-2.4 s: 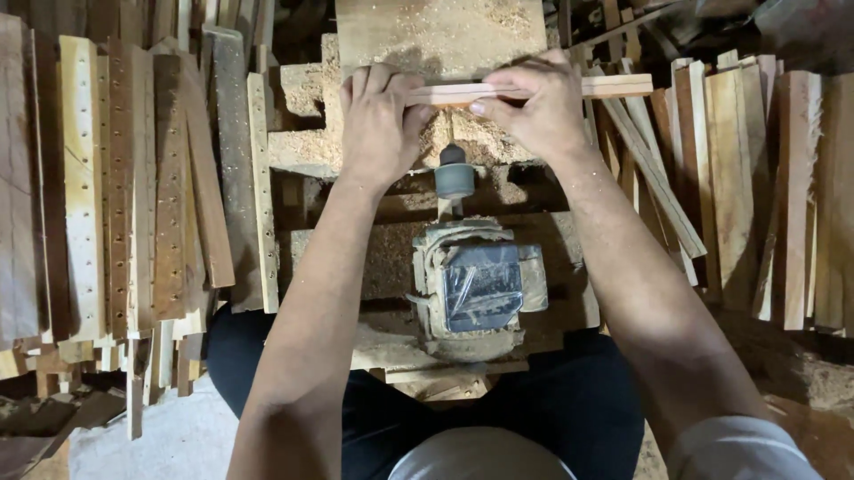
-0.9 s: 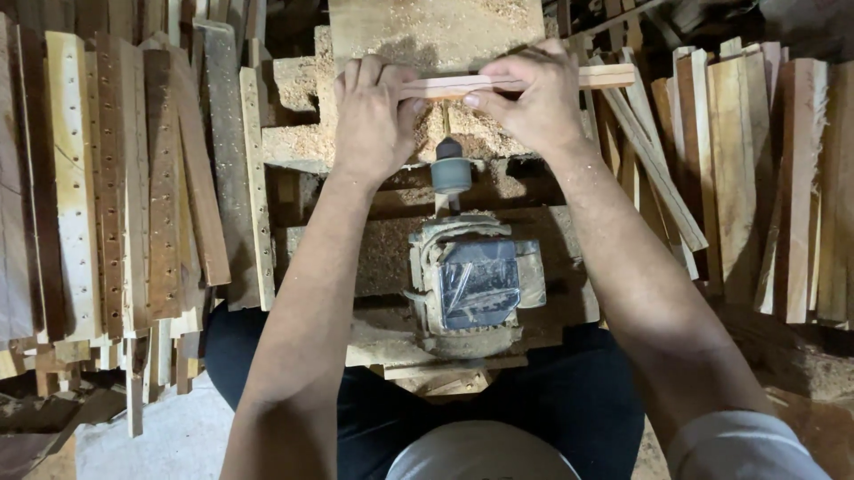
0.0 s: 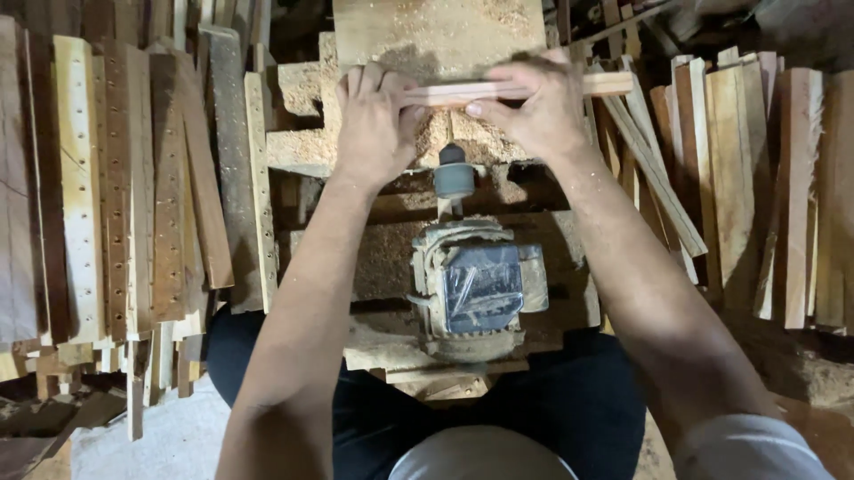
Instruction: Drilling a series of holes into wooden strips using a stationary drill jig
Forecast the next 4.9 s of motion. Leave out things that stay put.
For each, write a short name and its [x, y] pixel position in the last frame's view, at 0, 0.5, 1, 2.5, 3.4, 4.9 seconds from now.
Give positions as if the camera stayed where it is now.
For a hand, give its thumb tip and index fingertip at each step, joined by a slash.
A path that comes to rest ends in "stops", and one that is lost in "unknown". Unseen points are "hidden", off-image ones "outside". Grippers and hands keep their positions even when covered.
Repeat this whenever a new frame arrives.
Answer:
pinkish wooden strip with orange edge: [495, 89] [483, 90] [479, 92] [461, 94] [447, 93] [425, 98]

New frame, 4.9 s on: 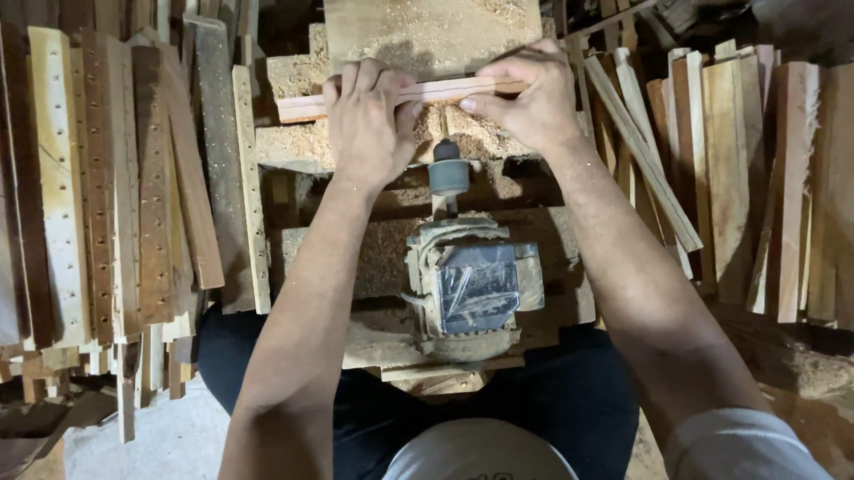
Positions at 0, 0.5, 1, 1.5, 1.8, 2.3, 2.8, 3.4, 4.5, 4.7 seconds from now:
pinkish wooden strip with orange edge: [418, 93] [399, 86] [392, 96] [390, 98] [370, 93] [369, 101] [365, 100] [346, 104] [324, 107] [323, 108]
left hand: [413, 104]/[405, 86] [397, 93]/[393, 79] [417, 103]/[401, 86] [414, 105]/[401, 90] [429, 96]/[400, 76] [414, 103]/[406, 83] stops
right hand: [467, 104]/[480, 72] [472, 93]/[480, 63] [467, 104]/[478, 70] [465, 106]/[476, 74] [466, 98]/[473, 67] [464, 103]/[473, 72] [466, 103]/[476, 67] [459, 101]/[467, 73] [456, 100]/[454, 72] [456, 101]/[453, 71]

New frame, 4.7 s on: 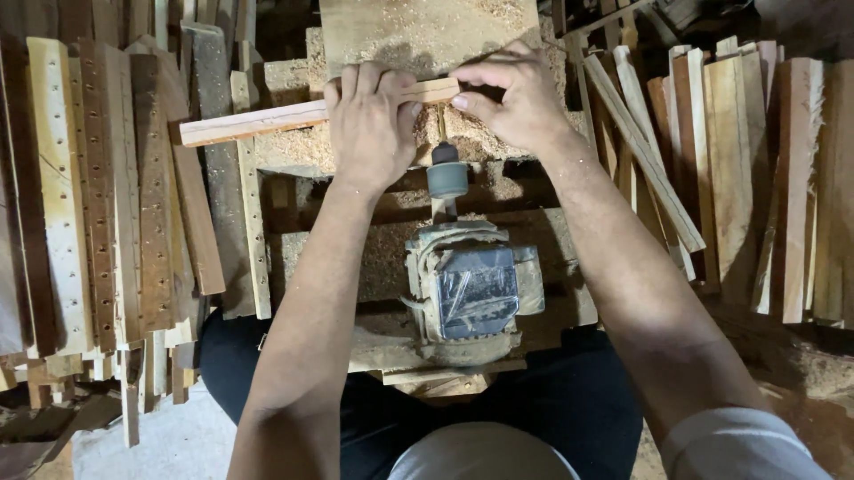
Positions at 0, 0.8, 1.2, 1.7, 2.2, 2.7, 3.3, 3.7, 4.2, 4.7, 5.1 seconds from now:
pinkish wooden strip with orange edge: [322, 112] [321, 116] [323, 115] [437, 81] [445, 86] [487, 88] [525, 37] outside [487, 80] [496, 80] [527, 76]
left hand: [415, 104]/[407, 86] [414, 114]/[406, 90] [420, 105]/[412, 87] [335, 101]/[332, 88] [365, 103]/[372, 90] [377, 105]/[389, 96] [402, 79]/[402, 107] [374, 81]/[350, 63] [383, 93]/[389, 80] [378, 102]/[389, 85] [428, 100]/[427, 85]
right hand: [455, 103]/[452, 73] [456, 109]/[454, 78] [456, 106]/[453, 76] [561, 66]/[561, 36] [497, 90]/[502, 66] [487, 99]/[488, 71] [534, 4]/[521, 23] [515, 52]/[512, 13] [498, 94]/[486, 65] [487, 92]/[496, 76] [460, 100]/[484, 75]

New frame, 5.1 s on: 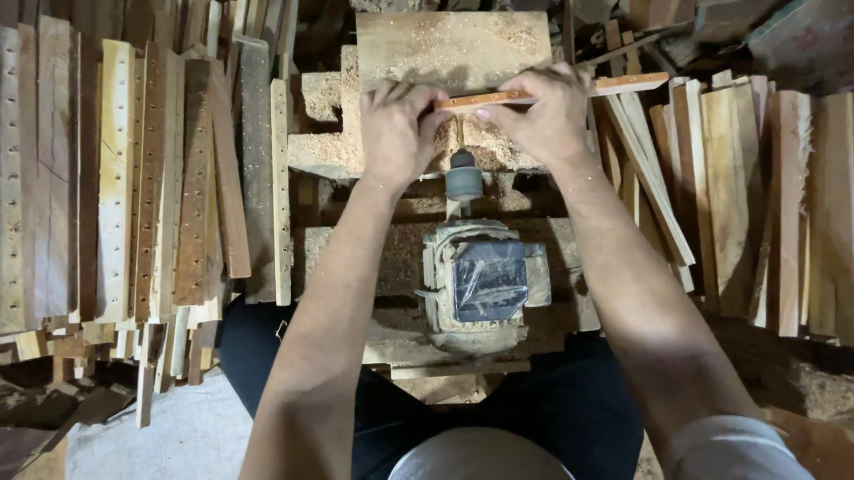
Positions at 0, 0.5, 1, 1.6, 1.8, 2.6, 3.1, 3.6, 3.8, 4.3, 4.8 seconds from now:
pinkish wooden strip with orange edge: [540, 93] [561, 97] [555, 102] [534, 103] [533, 103] [510, 103] [509, 105] [493, 104] [491, 106] [472, 100] [469, 105]
left hand: [449, 111]/[449, 98] [442, 117]/[447, 103] [441, 122]/[447, 106] [443, 117]/[435, 102] [442, 120]/[439, 106] [417, 118]/[413, 107] [413, 124]/[411, 112] [446, 116]/[431, 103] [442, 118]/[426, 104] [420, 116]/[409, 99] [412, 119]/[402, 103]
right hand: [478, 113]/[501, 91] [485, 114]/[511, 99] [485, 120]/[510, 98] [482, 118]/[506, 100] [482, 117]/[505, 99] [497, 115]/[519, 95] [497, 117]/[520, 97] [478, 118]/[499, 95] [476, 119]/[497, 97] [498, 108]/[518, 86] [494, 115]/[516, 98]

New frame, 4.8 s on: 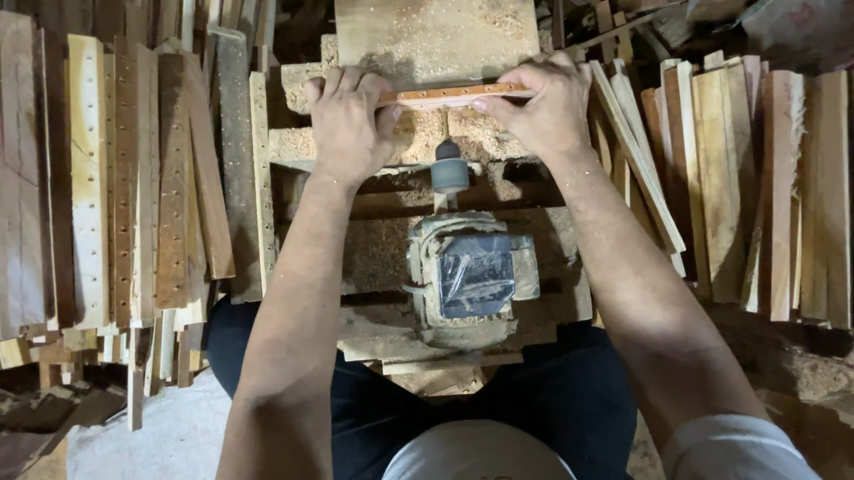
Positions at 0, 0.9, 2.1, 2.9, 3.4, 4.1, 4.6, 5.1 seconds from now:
pinkish wooden strip with orange edge: [451, 95] [445, 96] [422, 100] [399, 101] [398, 105] [373, 103] [354, 101] [350, 107]
left hand: [394, 111]/[383, 95] [422, 101]/[411, 92] [418, 109]/[405, 97] [417, 104]/[406, 93] [415, 105]/[407, 98] [415, 105]/[412, 94] [408, 121]/[389, 91] [423, 102]/[414, 98]
right hand: [477, 105]/[499, 86] [456, 106]/[477, 85] [463, 105]/[480, 85] [469, 107]/[480, 87] [468, 109]/[478, 92] [462, 108]/[469, 87] [461, 100]/[464, 80] [463, 108]/[463, 85]

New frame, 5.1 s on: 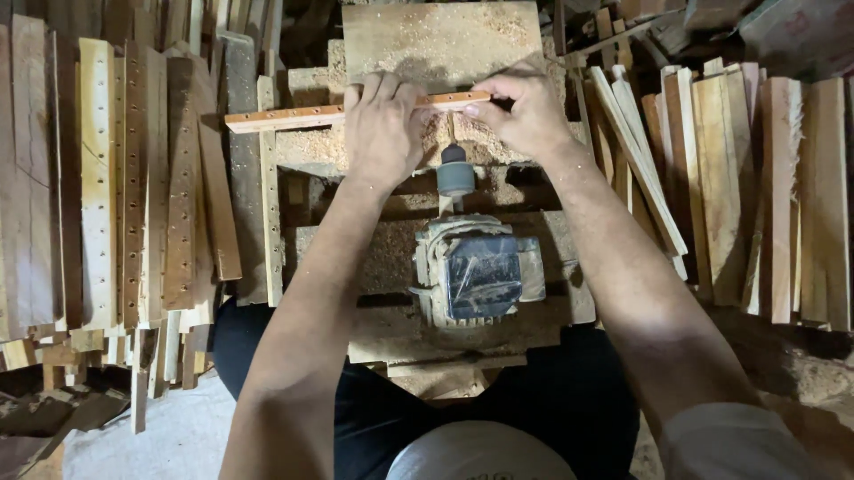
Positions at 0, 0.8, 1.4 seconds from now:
pinkish wooden strip with orange edge: [359, 112] [338, 114] [336, 115]

